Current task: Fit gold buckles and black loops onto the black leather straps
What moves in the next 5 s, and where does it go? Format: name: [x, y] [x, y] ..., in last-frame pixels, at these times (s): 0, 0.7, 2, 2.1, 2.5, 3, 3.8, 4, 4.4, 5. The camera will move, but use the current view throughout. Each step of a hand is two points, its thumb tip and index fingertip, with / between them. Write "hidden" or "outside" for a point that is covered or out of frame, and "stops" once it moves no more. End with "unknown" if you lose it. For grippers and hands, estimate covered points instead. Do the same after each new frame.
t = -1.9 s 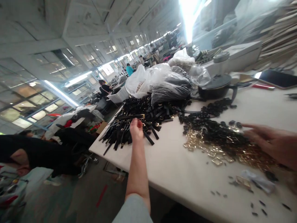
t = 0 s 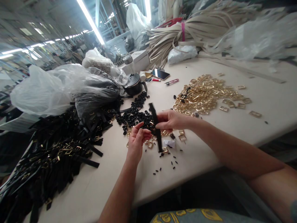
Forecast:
small black loop: hidden hidden hidden hidden hidden hidden [135, 128] [143, 128] [146, 129] [147, 129]
left hand: [142, 128]/[143, 124] [149, 133]/[149, 133] [145, 131]/[143, 128] [147, 131]/[144, 129] [148, 131]/[144, 125] [122, 131]/[122, 131] [136, 128]/[134, 128] [143, 129]/[141, 127] [145, 128]/[144, 128] [147, 130]/[144, 129]
right hand: [156, 129]/[159, 128] [153, 130]/[148, 124] [154, 129]/[154, 128] [153, 130]/[151, 127] [151, 131]/[150, 130] [154, 124]/[153, 124] [151, 127]/[151, 126] [150, 127]/[150, 127] stops

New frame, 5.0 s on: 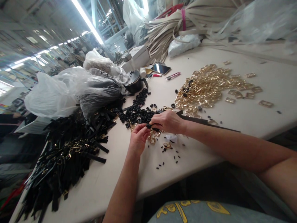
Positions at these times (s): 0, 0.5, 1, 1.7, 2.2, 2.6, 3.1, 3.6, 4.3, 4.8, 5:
short black leather strap: [152, 125] [155, 128] [155, 128] [157, 127] [152, 126] [154, 125] [158, 122] [156, 126] [154, 124] stops
gold buckle: hidden hidden hidden hidden hidden hidden hidden [133, 130] [143, 126] stops
left hand: [148, 127]/[145, 126] [153, 129]/[150, 128] [156, 132]/[153, 130] [152, 130]/[150, 130] [146, 127]/[144, 125] [146, 127]/[143, 121] [129, 129]/[128, 129] [133, 127]/[132, 128] [142, 125]/[140, 127] stops
right hand: [151, 125]/[152, 125] [150, 124]/[146, 118] [150, 123]/[147, 119] [153, 131]/[155, 131] [151, 128]/[148, 125] [151, 127]/[150, 125] [152, 122]/[154, 123] [151, 126]/[152, 127] [150, 124]/[150, 124] stops

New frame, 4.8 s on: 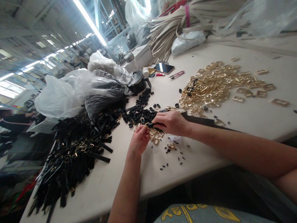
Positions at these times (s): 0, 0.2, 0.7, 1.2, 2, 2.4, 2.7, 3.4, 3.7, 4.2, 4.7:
short black leather strap: [157, 125] [157, 124] [155, 126] [158, 124] [159, 119] [152, 131] [150, 132] [149, 127] [150, 126] [152, 126] [155, 126]
gold buckle: [146, 127] [146, 127] [147, 125] [146, 126] [140, 123] [142, 124] [142, 129] [141, 130] [140, 127] [145, 125] [146, 128]
left hand: [146, 127]/[145, 128] [145, 127]/[144, 128] [146, 126]/[145, 127] [146, 126]/[144, 125] [136, 125]/[136, 122] [140, 125]/[137, 123] [140, 126]/[139, 121] [140, 131]/[138, 122] [134, 129]/[136, 120] [145, 127]/[143, 124] [144, 128]/[143, 124]
right hand: [153, 124]/[154, 124] [154, 124]/[155, 123] [154, 125]/[155, 125] [154, 123]/[155, 122] [155, 122]/[157, 122] [150, 131]/[150, 130] [148, 133]/[148, 133] [144, 130]/[139, 128] [144, 127]/[145, 126] [148, 127]/[147, 126] [155, 129]/[152, 130]

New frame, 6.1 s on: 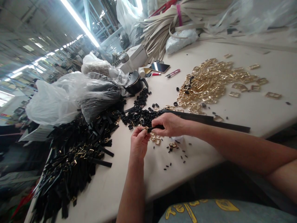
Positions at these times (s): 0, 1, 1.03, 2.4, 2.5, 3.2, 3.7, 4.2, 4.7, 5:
short black leather strap: [156, 128] [151, 126] [151, 126] [150, 127] [150, 127] [150, 128] [150, 128] [151, 129] [151, 129] [149, 133]
gold buckle: [146, 129] [148, 126] [148, 126] [151, 127] stops
left hand: [146, 130]/[143, 129] [149, 128]/[146, 126] [149, 128]/[146, 126] [151, 128]/[148, 126] [150, 128]/[147, 126] [150, 129]/[148, 127] [149, 130]/[147, 128] [151, 130]/[151, 127] [151, 130]/[151, 124] [152, 132]/[149, 128]

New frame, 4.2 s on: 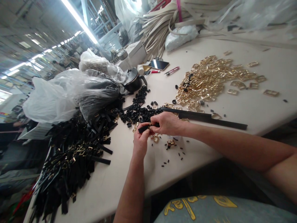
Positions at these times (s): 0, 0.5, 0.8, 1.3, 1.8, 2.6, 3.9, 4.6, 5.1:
short black leather strap: [149, 126] [149, 127] [148, 131] [156, 131] [147, 124] [134, 121] [139, 117] [140, 114] [139, 119]
small black loop: hidden hidden hidden hidden hidden hidden [129, 126] [144, 123] [141, 124]
left hand: [149, 128]/[149, 125] [149, 128]/[149, 122] [150, 130]/[147, 126] [156, 131]/[154, 132] [147, 127]/[146, 127] [146, 127]/[144, 123] [129, 127]/[131, 126] [145, 124]/[144, 123] [141, 125]/[139, 124]
right hand: [152, 126]/[156, 128] [154, 127]/[158, 127] [150, 125]/[158, 127] [149, 118]/[151, 120] [147, 129]/[149, 128] [149, 128]/[149, 130] [148, 125]/[155, 129] [148, 125]/[153, 129] [149, 126]/[152, 129]

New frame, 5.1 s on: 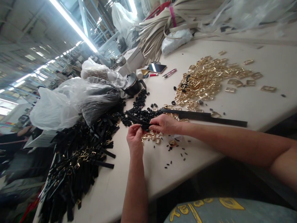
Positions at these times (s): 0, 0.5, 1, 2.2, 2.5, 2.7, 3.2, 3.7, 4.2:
short black leather strap: [139, 121] [141, 121] [143, 122] [145, 124] [144, 123] [144, 123] [144, 123] [144, 123] [139, 127]
small black loop: [142, 126] [144, 126] [150, 126] [149, 128] [148, 127] [149, 126] [151, 126] [147, 125] [146, 127]
left hand: [142, 127]/[140, 127] [144, 127]/[142, 127] [149, 128]/[146, 126] [149, 128]/[147, 127] [148, 128]/[146, 126] [150, 129]/[147, 127] [152, 129]/[149, 127] [149, 128]/[146, 126] [145, 128]/[145, 125]

